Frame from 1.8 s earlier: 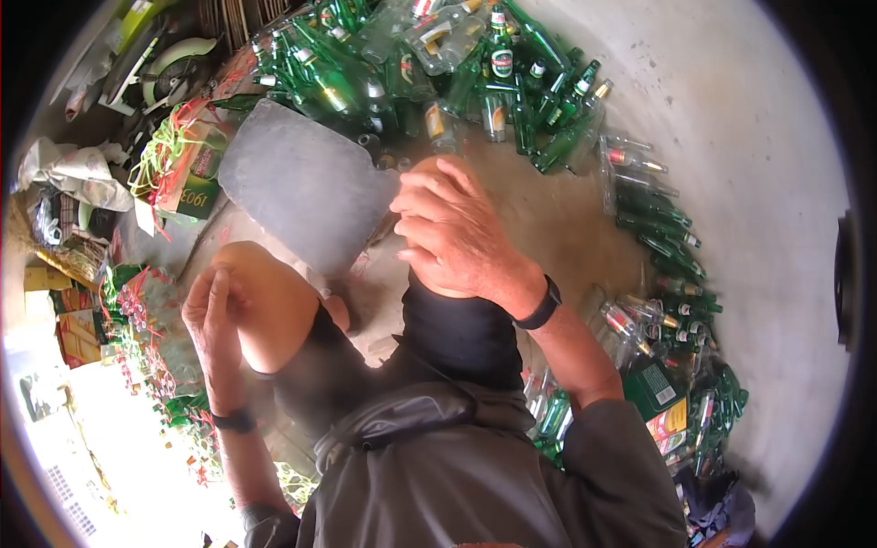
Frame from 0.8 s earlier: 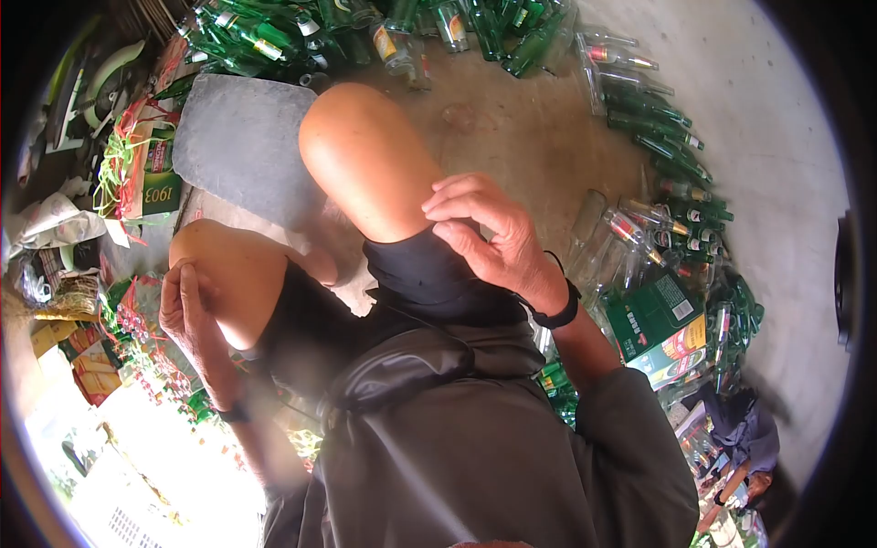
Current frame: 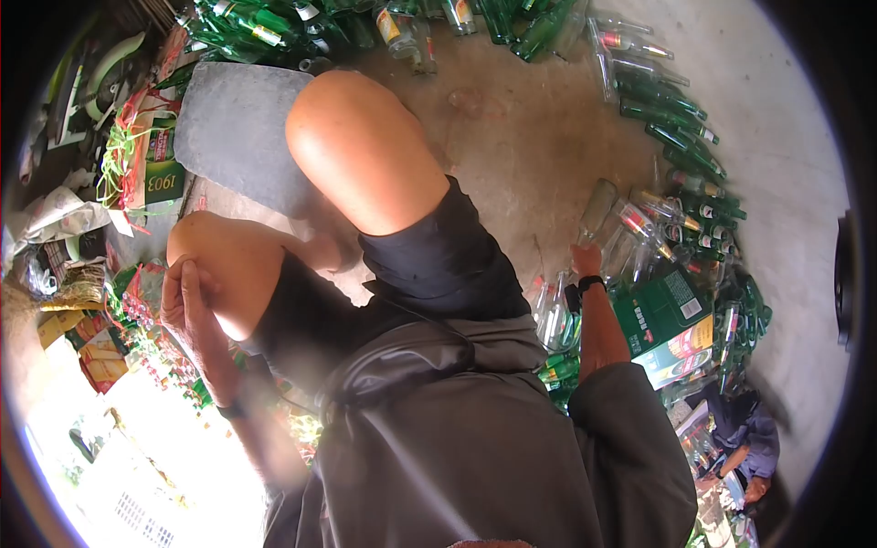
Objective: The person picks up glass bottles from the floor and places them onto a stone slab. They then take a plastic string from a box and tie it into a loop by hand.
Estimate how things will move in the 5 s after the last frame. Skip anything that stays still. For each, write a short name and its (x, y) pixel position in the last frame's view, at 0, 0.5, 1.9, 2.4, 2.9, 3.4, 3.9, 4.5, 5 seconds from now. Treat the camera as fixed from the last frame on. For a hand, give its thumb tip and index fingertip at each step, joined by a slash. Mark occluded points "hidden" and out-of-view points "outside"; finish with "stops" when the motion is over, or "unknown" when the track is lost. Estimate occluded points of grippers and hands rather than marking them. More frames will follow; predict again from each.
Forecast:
clear glass bottle: (598, 214) (594, 213) (596, 194) (580, 174) (535, 79) (259, 49) (175, 131) (168, 152) hidden
left hand: (185, 265)/(193, 256) (195, 266)/(202, 257) (208, 277)/(215, 274) (207, 285)/(213, 281) (212, 296)/(214, 288) (186, 287)/(184, 281) (190, 286)/(186, 288) (187, 285)/(181, 288) (196, 288)/(190, 281)
right hand: (571, 244)/(577, 251) (571, 253)/(579, 252) (593, 228)/(603, 231) (596, 185)/(604, 183) (544, 89)/(562, 89) (229, 10)/outside (149, 116)/(159, 97) (137, 147)/(144, 130) (145, 157)/(145, 148)

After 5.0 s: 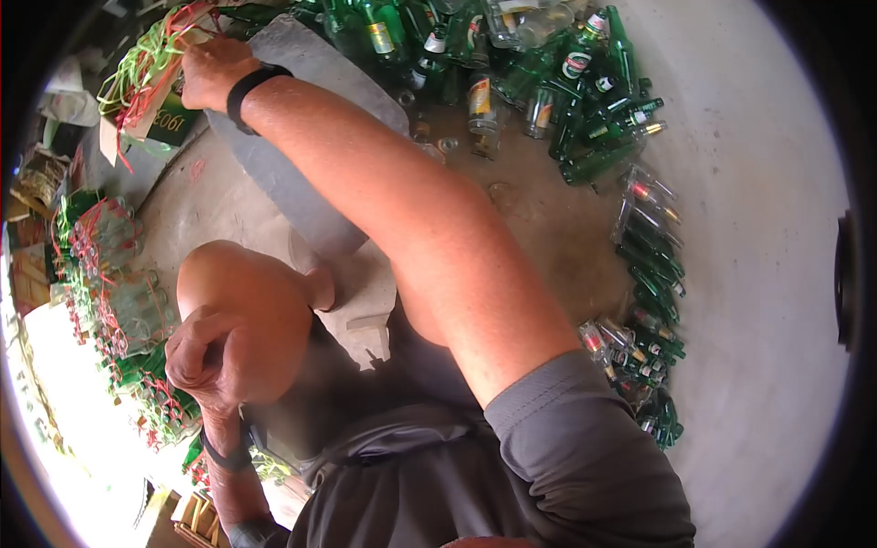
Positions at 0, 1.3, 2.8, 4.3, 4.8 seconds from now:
clear glass bottle: (623, 210) (623, 210) (623, 210) (626, 230) (630, 245)
left hand: (238, 330)/(233, 319) (247, 289)/(246, 290) (227, 242)/(229, 256) (234, 233)/(234, 249) (237, 263)/(229, 259)
right hand: (193, 93)/(198, 81) (518, 301)/(520, 302) (629, 198)/(638, 181) (640, 189)/(649, 186) (643, 242)/(648, 245)

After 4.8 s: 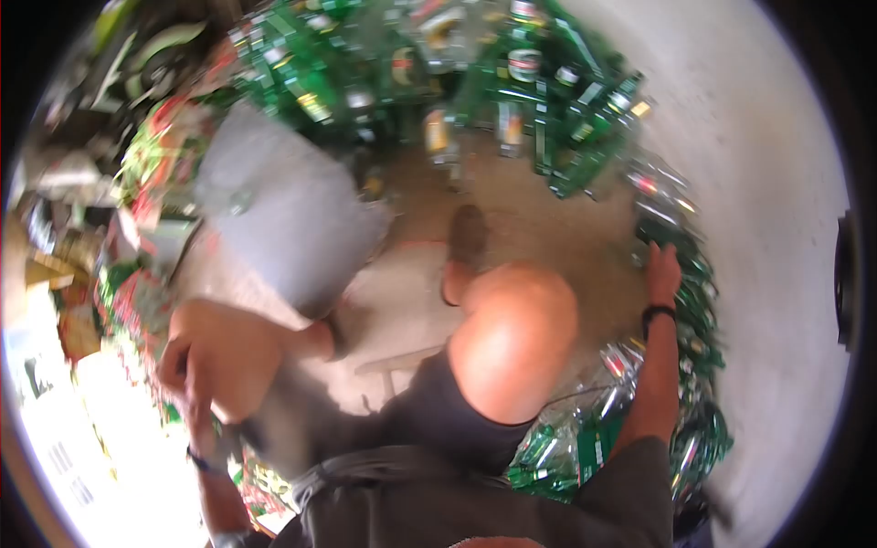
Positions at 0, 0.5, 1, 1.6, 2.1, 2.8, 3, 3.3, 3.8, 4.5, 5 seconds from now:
clear glass bottle: (644, 252) (619, 233) (575, 203) (298, 128) (240, 163) (232, 171) (234, 179) (228, 189) (227, 171) stops
left hand: (198, 343)/(197, 340) (204, 367)/(202, 358) (195, 372)/(194, 371) (196, 376)/(194, 371) (193, 376)/(188, 376) (192, 380)/(186, 379) (189, 378)/(188, 375) (192, 372)/(194, 372) (184, 365)/(190, 370) (187, 358)/(194, 361) (188, 345)/(193, 351)
right hand: (655, 248)/(662, 249) (650, 255)/(658, 266) (602, 207)/(615, 212) (223, 124)/(247, 101) (188, 159)/(205, 141) (180, 169)/(195, 148) (184, 169)/(199, 153) (205, 179)/(212, 158) (252, 147)/(261, 140) (578, 178)/(583, 175) (667, 224)/(685, 219)

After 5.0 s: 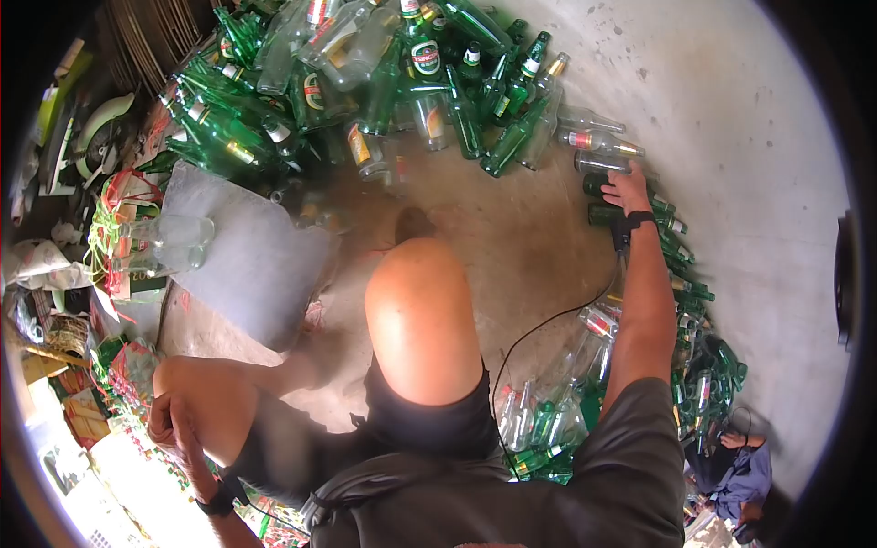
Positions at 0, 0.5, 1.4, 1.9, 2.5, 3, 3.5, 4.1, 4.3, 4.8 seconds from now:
clear glass bottle: (603, 163) (608, 164) (607, 164) (608, 166) (608, 170) (605, 169) (597, 174) (583, 192) (577, 205) (564, 213)
green glass bottle: (607, 216) (607, 216) (607, 216) (607, 216) (607, 216) (595, 239) (557, 237) (503, 204) stops
left hand: (171, 396)/(177, 401) (172, 381)/(180, 389) (176, 365)/(183, 374) (179, 363)/(185, 372) (188, 355)/(193, 368) (184, 360)/(190, 368) (184, 360)/(190, 370) (184, 383)/(191, 393) (184, 394)/(190, 399) (185, 408)/(186, 407)
right hand: (608, 171)/(628, 162) (631, 177)/(650, 171) (643, 184)/(657, 176) (643, 187)/(653, 179) (645, 184)/(654, 184) (646, 180)/(646, 187) (623, 186)/(623, 192) (604, 203)/(604, 209) (601, 212)/(608, 216) (584, 204)/(587, 204)

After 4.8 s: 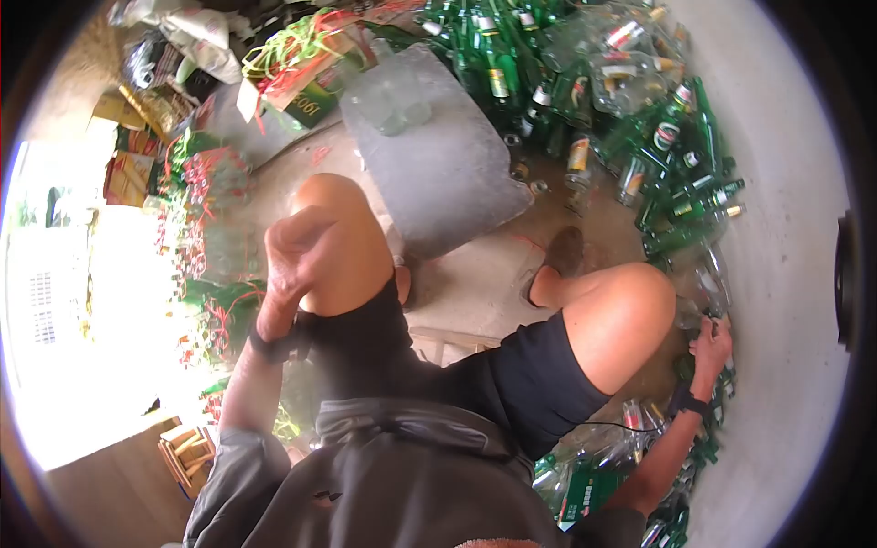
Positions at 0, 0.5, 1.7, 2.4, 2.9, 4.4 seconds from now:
clear glass bottle: (691, 314) (611, 147) (432, 80) (435, 86) (437, 85) (442, 78)
left hand: (335, 228)/(335, 228) (326, 238)/(326, 237) (314, 247)/(309, 238) (303, 238)/(304, 240) (304, 238)/(307, 240) (326, 214)/(324, 219)
right hand: (706, 317)/(706, 319) (660, 132)/(664, 129) (417, 44)/(428, 36) (410, 41)/(424, 36) (422, 57)/(434, 51) (682, 295)/(687, 294)

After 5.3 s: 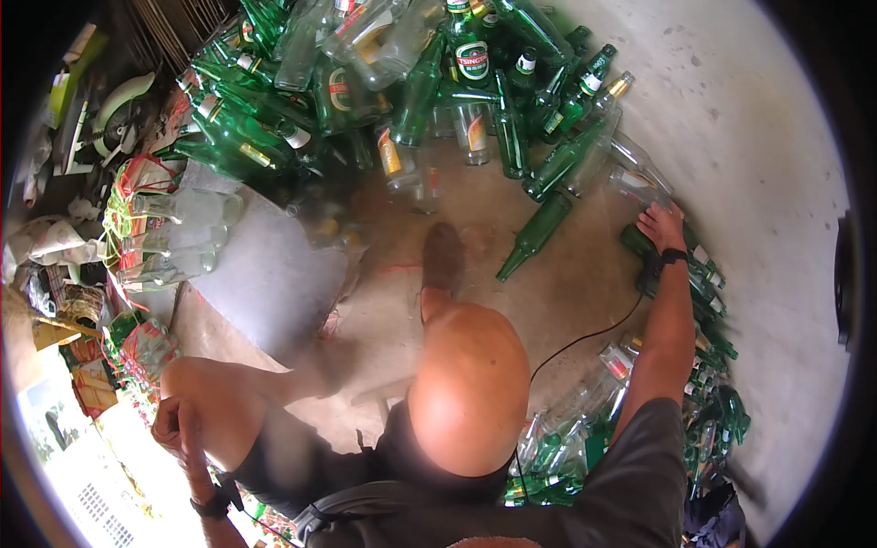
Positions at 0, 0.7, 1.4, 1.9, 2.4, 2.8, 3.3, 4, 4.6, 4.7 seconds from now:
clear glass bottle: (639, 162) (639, 162) (639, 162) (634, 168) (635, 168) (637, 174) (643, 201) (369, 253) (172, 325) (176, 325)
left hand: (183, 402)/(186, 408) (183, 393)/(186, 400) (189, 391)/(190, 396) (190, 393)/(191, 396) (188, 399)/(190, 401) (187, 404)/(189, 407) (189, 417)/(190, 418) (191, 440)/(189, 440) (193, 448)/(190, 448) (192, 450)/(189, 449)
right hand: (651, 201)/(665, 201) (651, 197)/(667, 198) (654, 195)/(666, 194) (661, 190)/(656, 193) (664, 192)/(665, 196) (671, 190)/(672, 193) (688, 205)/(689, 217) (427, 220)/(445, 242) (135, 328)/(133, 323) (137, 325)/(135, 320)

